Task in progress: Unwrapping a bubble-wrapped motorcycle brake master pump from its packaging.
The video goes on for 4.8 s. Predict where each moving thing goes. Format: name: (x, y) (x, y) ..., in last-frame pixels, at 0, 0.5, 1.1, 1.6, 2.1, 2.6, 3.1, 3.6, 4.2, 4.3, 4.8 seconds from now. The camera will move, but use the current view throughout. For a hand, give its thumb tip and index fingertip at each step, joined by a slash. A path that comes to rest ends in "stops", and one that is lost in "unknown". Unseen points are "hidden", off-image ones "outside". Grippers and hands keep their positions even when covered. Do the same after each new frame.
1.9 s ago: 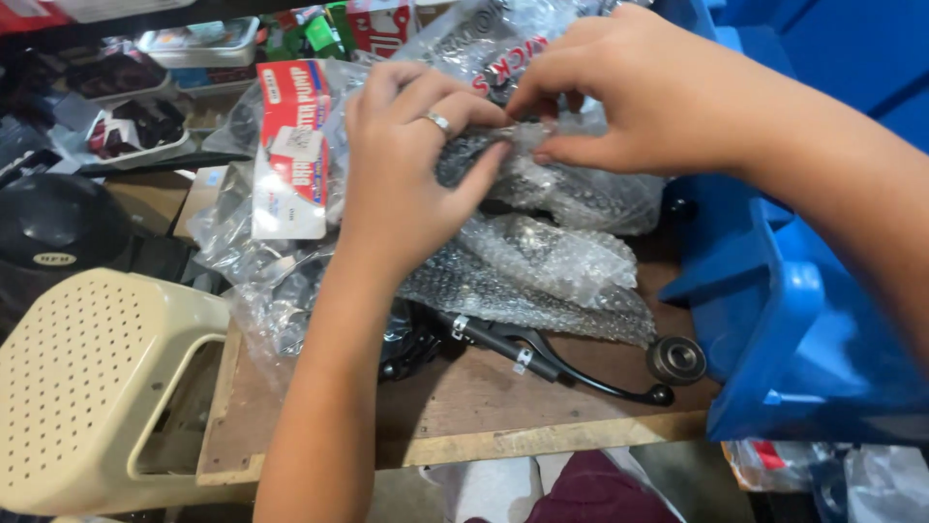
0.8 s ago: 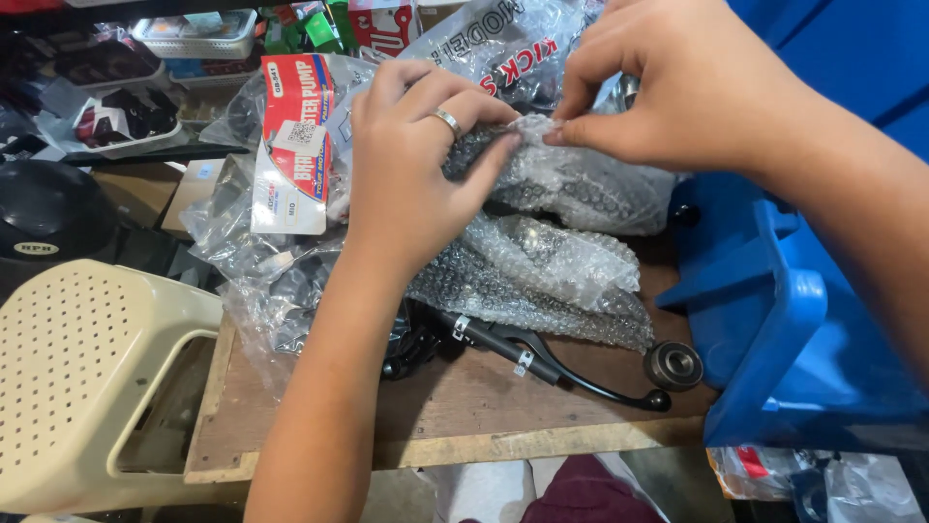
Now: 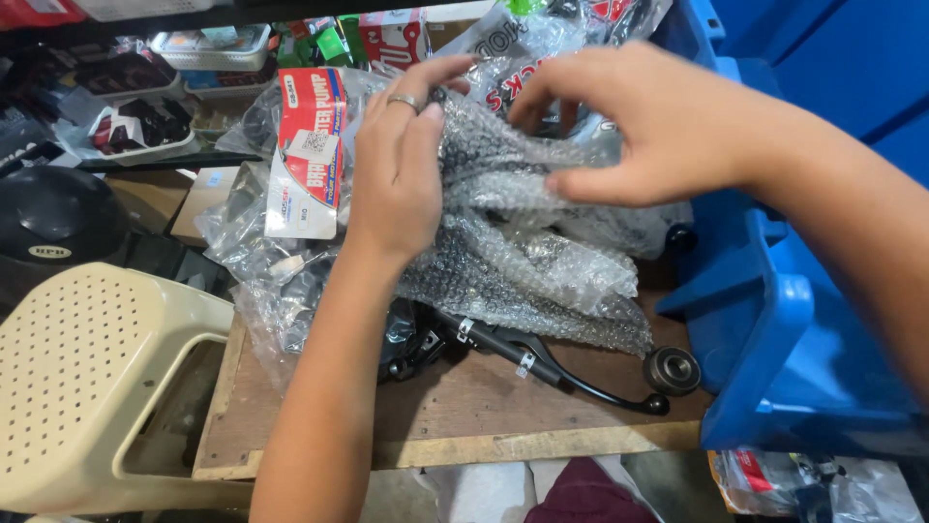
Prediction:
bubble-wrapped brake master pump: (523, 174) (542, 182) (529, 171) (526, 163) (522, 165) (517, 164) (514, 163) (516, 168) (511, 183) (496, 167) (482, 53)
left hand: (433, 118)/(473, 64) (537, 150)/(539, 91) (502, 145)/(522, 88) (512, 157)/(479, 54) (507, 153)/(487, 63) (473, 114)/(480, 98) (467, 131)/(470, 68) (520, 173)/(481, 60) (499, 154)/(423, 92) (465, 143)/(379, 77) (441, 129)/(322, 2)
right hand: (562, 184)/(528, 118) (560, 155)/(563, 138) (539, 163)/(536, 109) (545, 169)/(525, 101) (545, 168)/(510, 113) (535, 161)/(515, 81) (535, 174)/(523, 99) (562, 213)/(523, 82) (563, 225)/(557, 157) (553, 218)/(555, 136) (589, 103)/(588, 34)

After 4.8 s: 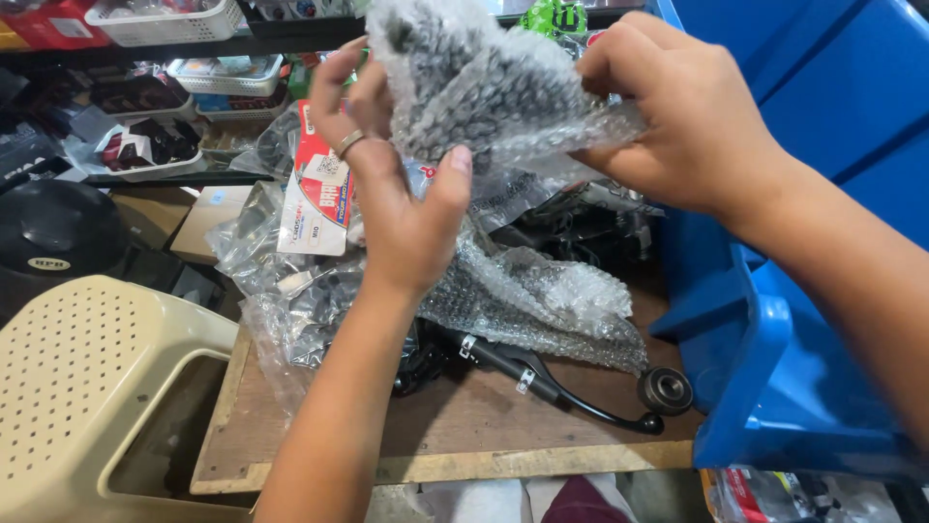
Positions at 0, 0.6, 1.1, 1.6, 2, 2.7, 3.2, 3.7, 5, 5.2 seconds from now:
bubble-wrapped brake master pump: (491, 96) (464, 138) (503, 178) (492, 179) (502, 180) (517, 180) stops
left hand: (451, 161)/(352, 51) (464, 147)/(445, 70) (481, 141)/(486, 134) (481, 144)/(481, 153) (502, 148)/(495, 156) (525, 214)/(508, 162) stops
right hand: (586, 140)/(585, 81) (586, 170)/(487, 114) (558, 226)/(510, 167) (521, 187)/(532, 166) (535, 195)/(542, 170) (557, 179)/(548, 169) (562, 176)/(571, 167) (566, 178)/(574, 161) (561, 176)/(577, 161) (572, 172)/(575, 166)

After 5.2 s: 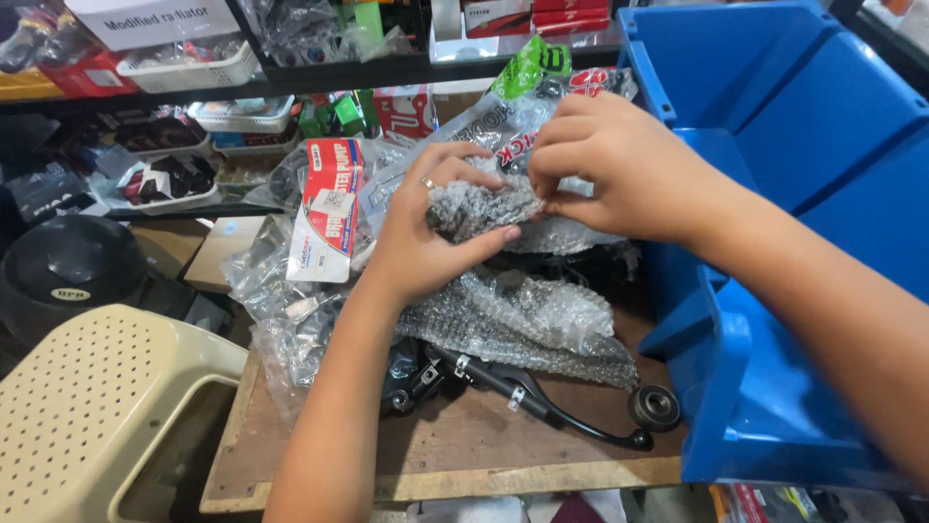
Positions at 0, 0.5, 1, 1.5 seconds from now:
right hand: (553, 200)/(555, 195) (527, 211)/(571, 191) (514, 212)/(533, 211) (540, 206)/(526, 202)

